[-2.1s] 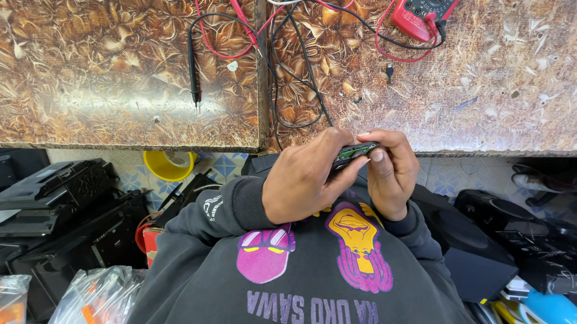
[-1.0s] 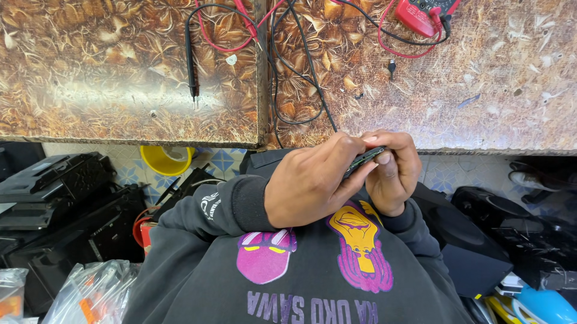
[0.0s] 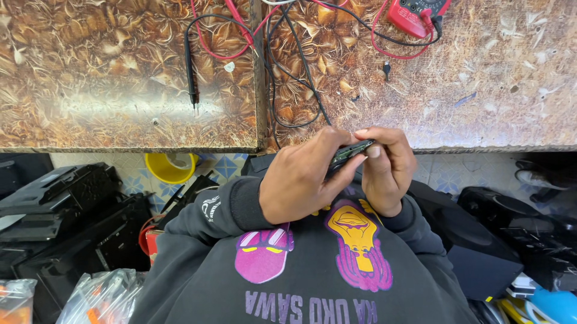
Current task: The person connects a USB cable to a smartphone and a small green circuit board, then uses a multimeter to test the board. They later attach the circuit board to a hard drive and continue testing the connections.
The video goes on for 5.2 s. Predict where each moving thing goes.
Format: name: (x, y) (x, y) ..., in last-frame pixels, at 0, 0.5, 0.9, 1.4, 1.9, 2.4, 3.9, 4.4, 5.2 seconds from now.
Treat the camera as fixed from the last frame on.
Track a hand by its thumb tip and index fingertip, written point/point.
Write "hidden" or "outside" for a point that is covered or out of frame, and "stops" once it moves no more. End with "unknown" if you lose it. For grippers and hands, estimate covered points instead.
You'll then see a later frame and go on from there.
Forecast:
black smartphone with exposed green circuit board: (348, 155) (340, 152) (339, 153) (334, 152) (338, 156) (336, 153) (332, 147) (335, 144) (334, 151)
left hand: (360, 165)/(354, 148) (356, 161)/(348, 145) (355, 161)/(346, 144) (347, 163)/(344, 139) (350, 167)/(350, 146) (348, 164)/(348, 139) (346, 156)/(340, 130) (349, 152)/(341, 130) (351, 154)/(341, 132)
right hand: (380, 151)/(365, 140) (373, 149)/(360, 138) (372, 149)/(359, 136) (379, 149)/(359, 135) (369, 156)/(361, 143) (366, 150)/(360, 137) (367, 133)/(362, 117) (373, 131)/(363, 115) (363, 134)/(357, 119)

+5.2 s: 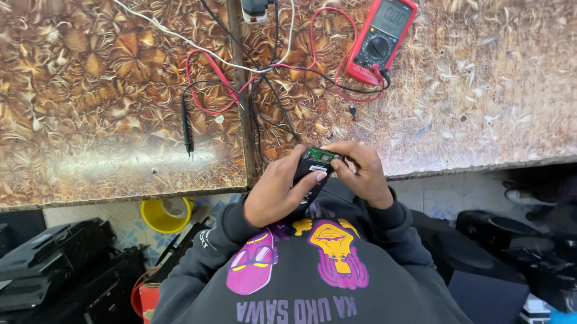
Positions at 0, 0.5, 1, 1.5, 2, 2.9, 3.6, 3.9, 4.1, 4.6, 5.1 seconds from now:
left hand: (323, 181)/(313, 164) (318, 175)/(309, 161) (318, 166)/(318, 155) (317, 169)/(317, 157) (319, 169)/(318, 158) (317, 169)/(320, 158) (318, 170)/(321, 158) (319, 168)/(321, 156) (320, 170)/(322, 157) (274, 148)/(289, 165) (288, 146)/(279, 168)
right hand: (333, 164)/(327, 151) (334, 160)/(323, 146) (345, 158)/(325, 141) (332, 157)/(324, 139) (337, 161)/(325, 159) (348, 165)/(335, 165) (345, 165)/(332, 165) (344, 164)/(328, 164) (346, 166)/(331, 165) (353, 169)/(339, 169) (364, 172)/(348, 171)

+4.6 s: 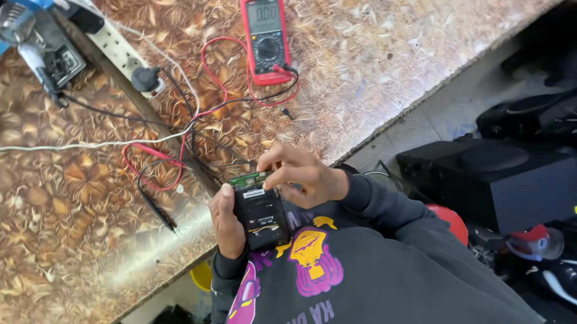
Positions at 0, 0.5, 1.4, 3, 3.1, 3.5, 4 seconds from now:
black smartphone with exposed green circuit board: (261, 212) (262, 211) (337, 159) (339, 70) (337, 76) (321, 98) (329, 98)
small black plastic phone cover piece: hidden hidden hidden hidden hidden (392, 86) (375, 99)
left hand: (223, 195)/(245, 201) (225, 191)/(232, 212) (314, 213)/(313, 171) (319, 71)/(332, 33) (316, 76)/(327, 36) (303, 102)/(305, 58) (310, 101)/(321, 57)
right hand: (278, 186)/(266, 193) (282, 187)/(271, 193) (391, 162)/(382, 137) unknown

